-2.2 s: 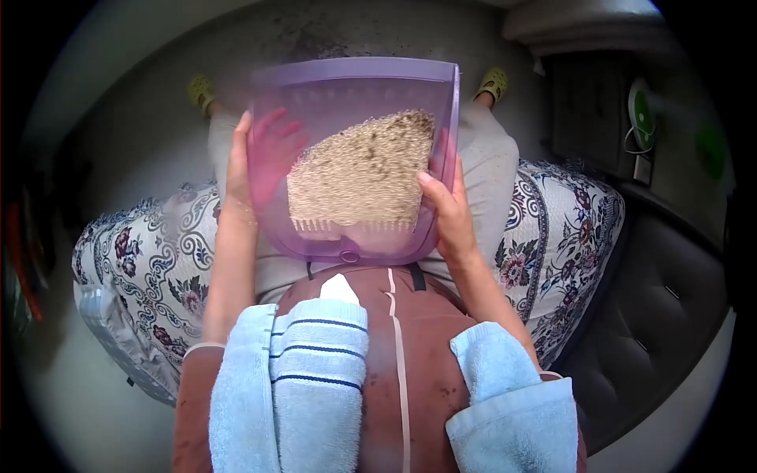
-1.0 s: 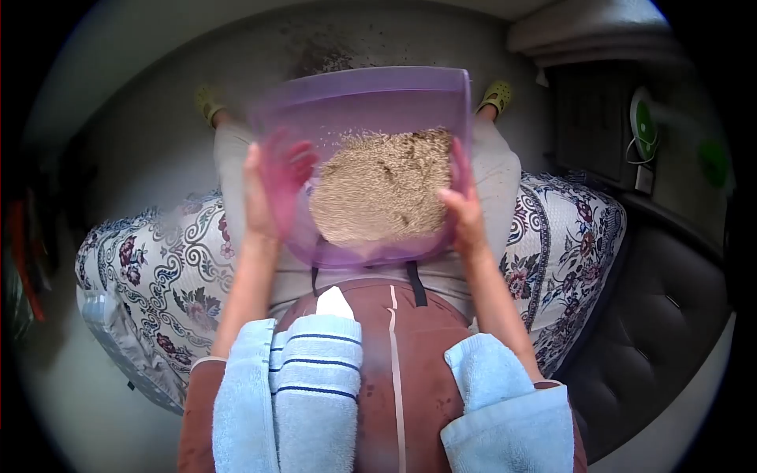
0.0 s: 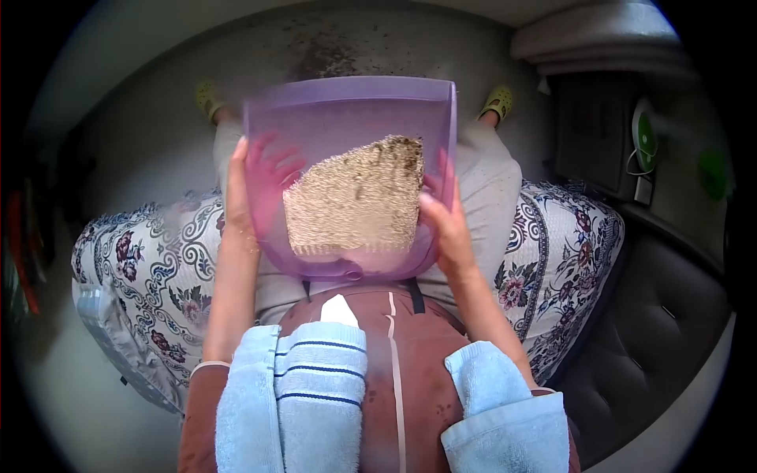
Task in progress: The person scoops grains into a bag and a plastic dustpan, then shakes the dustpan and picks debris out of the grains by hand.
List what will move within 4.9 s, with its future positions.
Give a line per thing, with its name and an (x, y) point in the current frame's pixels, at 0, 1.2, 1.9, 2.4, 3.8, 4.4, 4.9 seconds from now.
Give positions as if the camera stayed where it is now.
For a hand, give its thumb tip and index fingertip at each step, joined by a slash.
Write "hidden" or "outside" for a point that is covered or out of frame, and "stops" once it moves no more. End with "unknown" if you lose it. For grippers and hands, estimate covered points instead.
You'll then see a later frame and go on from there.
translucent purple plastic dustpan with grains: (351, 177) (343, 181) (381, 179) (369, 177) (408, 260) (396, 289) (395, 285)
left hand: (246, 141)/(283, 134) (239, 150)/(275, 143) (274, 153)/(308, 141) (264, 154)/(297, 143) (415, 184)/(455, 173) (347, 204)/(373, 199) (364, 206)/(385, 199)
right hand: (429, 194)/(444, 148) (416, 194)/(432, 148) (458, 177)/(453, 141) (454, 175)/(452, 138) (489, 214)/(449, 145) (466, 246)/(423, 170) (458, 244)/(420, 167)

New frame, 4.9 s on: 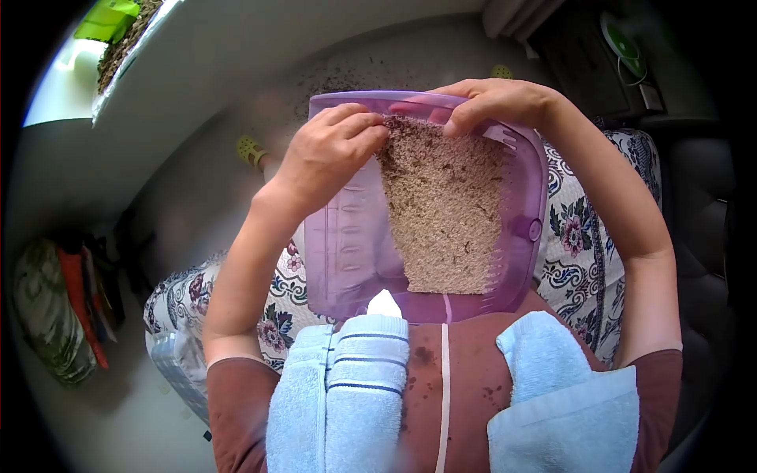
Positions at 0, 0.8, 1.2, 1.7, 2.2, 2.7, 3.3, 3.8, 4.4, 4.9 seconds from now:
left hand: (373, 145)/(384, 130) (370, 156)/(378, 145) (376, 146)/(399, 128) (370, 137)/(386, 124) (390, 146)/(399, 131) (369, 152)/(381, 127) (342, 154)/(347, 134) (352, 143)/(359, 125) (337, 153)/(341, 121) (345, 139)/(348, 122)

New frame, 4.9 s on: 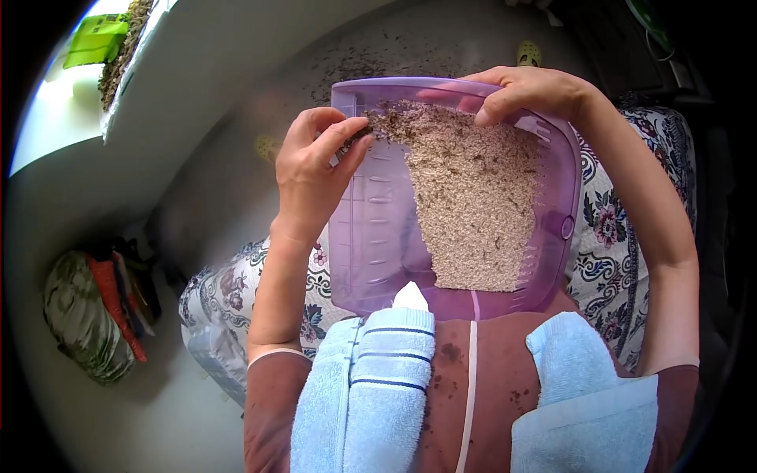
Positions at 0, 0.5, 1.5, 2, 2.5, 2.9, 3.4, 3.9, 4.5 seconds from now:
left hand: (360, 137)/(361, 119) (311, 97)/(312, 85) (363, 115)/(363, 100) (351, 110)/(349, 99) (344, 117)/(354, 101) (340, 104)/(339, 95) (370, 111)/(366, 103) (376, 130)/(384, 108) (402, 135)/(402, 127)
right hand: (478, 124)/(440, 100) (483, 122)/(442, 97) (482, 123)/(443, 100) (480, 121)/(441, 96) (478, 121)/(442, 97) (482, 124)/(441, 100) (491, 127)/(438, 100) (484, 124)/(438, 100) (495, 121)/(447, 94)

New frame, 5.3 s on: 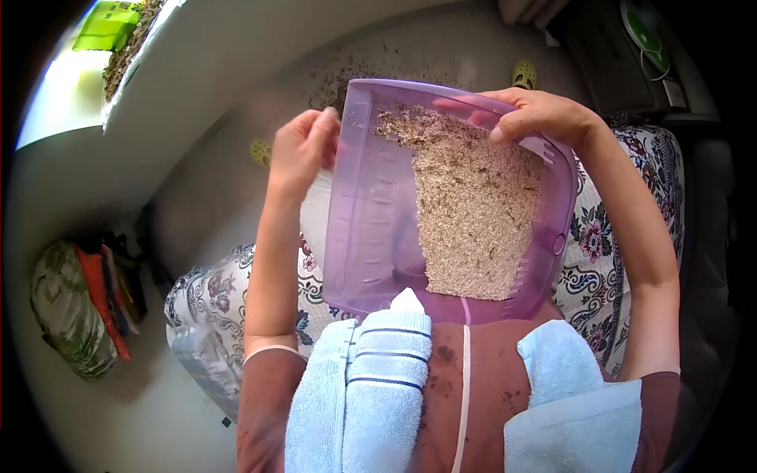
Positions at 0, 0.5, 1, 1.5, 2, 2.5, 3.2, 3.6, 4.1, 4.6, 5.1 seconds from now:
translucent purple plastic dustpan with grains: (447, 202) (437, 132) (397, 131) (378, 150) (390, 149) (417, 141) (384, 148) (390, 147) (382, 151) (384, 151) (402, 149)
left hand: (330, 118)/(328, 126) (316, 184)/(371, 156) (303, 148)/(343, 133) (292, 156)/(330, 145) (300, 158)/(336, 147) (324, 148)/(359, 137) (293, 157)/(335, 145) (301, 165)/(339, 153) (296, 166)/(333, 151) (295, 165)/(331, 155) (313, 161)/(350, 152)
right hand: (494, 138)/(452, 108) (519, 94)/(482, 59) (471, 118)/(470, 82) (445, 147)/(447, 108) (453, 132)/(454, 112) (487, 103)/(473, 95) (478, 112)/(466, 100) (476, 113)/(462, 100) (466, 124)/(456, 110) (465, 126)/(455, 112) (481, 114)/(465, 111)

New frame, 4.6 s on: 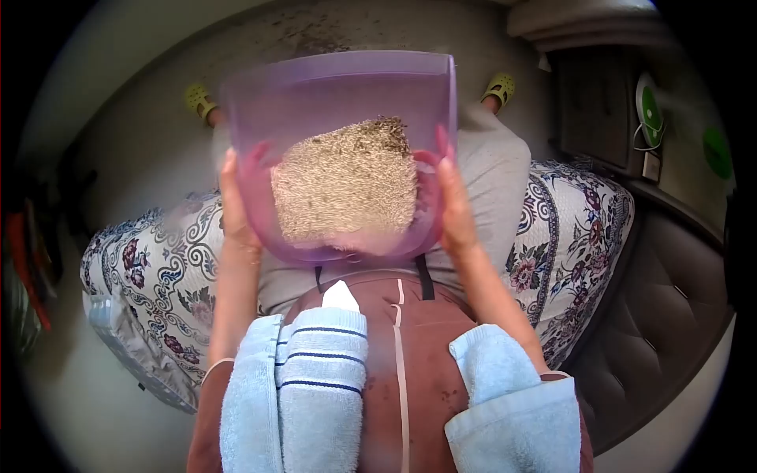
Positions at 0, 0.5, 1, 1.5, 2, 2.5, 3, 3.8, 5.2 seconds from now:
translucent purple plastic dustpan with grains: (343, 157) (365, 160) (379, 157) (382, 161) (370, 162) (381, 157) (447, 233) (424, 293) (420, 301)
left hand: (231, 152)/(277, 142) (255, 155)/(301, 144) (265, 156)/(307, 140) (268, 154)/(315, 144) (255, 165)/(302, 152) (274, 170)/(324, 153) (247, 233)/(249, 214) (444, 224)/(461, 212) (383, 240)/(399, 234)
right hand: (449, 160)/(438, 131) (470, 149)/(447, 129) (486, 139)/(464, 119) (483, 144)/(456, 123) (479, 145)/(457, 123) (488, 124)/(461, 106) (553, 153)/(500, 135) (511, 223)/(465, 174) (494, 224)/(441, 184)

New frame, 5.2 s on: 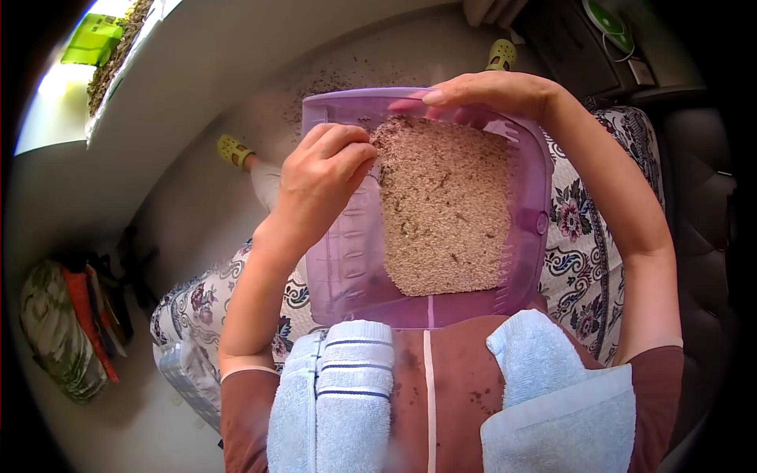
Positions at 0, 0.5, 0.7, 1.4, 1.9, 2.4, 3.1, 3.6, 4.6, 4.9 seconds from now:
left hand: (370, 159)/(376, 147) (341, 146)/(353, 131) (340, 164)/(342, 139) (336, 170)/(336, 149) (343, 181)/(336, 146) (343, 175)/(341, 162) (334, 171)/(333, 164) (363, 169)/(368, 155) (373, 156)/(367, 144) (368, 140)/(366, 135)
right hand: (428, 98)/(403, 113) (415, 100)/(397, 117) (411, 100)/(393, 117) (420, 99)/(401, 114) (417, 95)/(398, 114) (425, 100)/(404, 112) (431, 96)/(409, 110) (438, 92)/(414, 105) stops

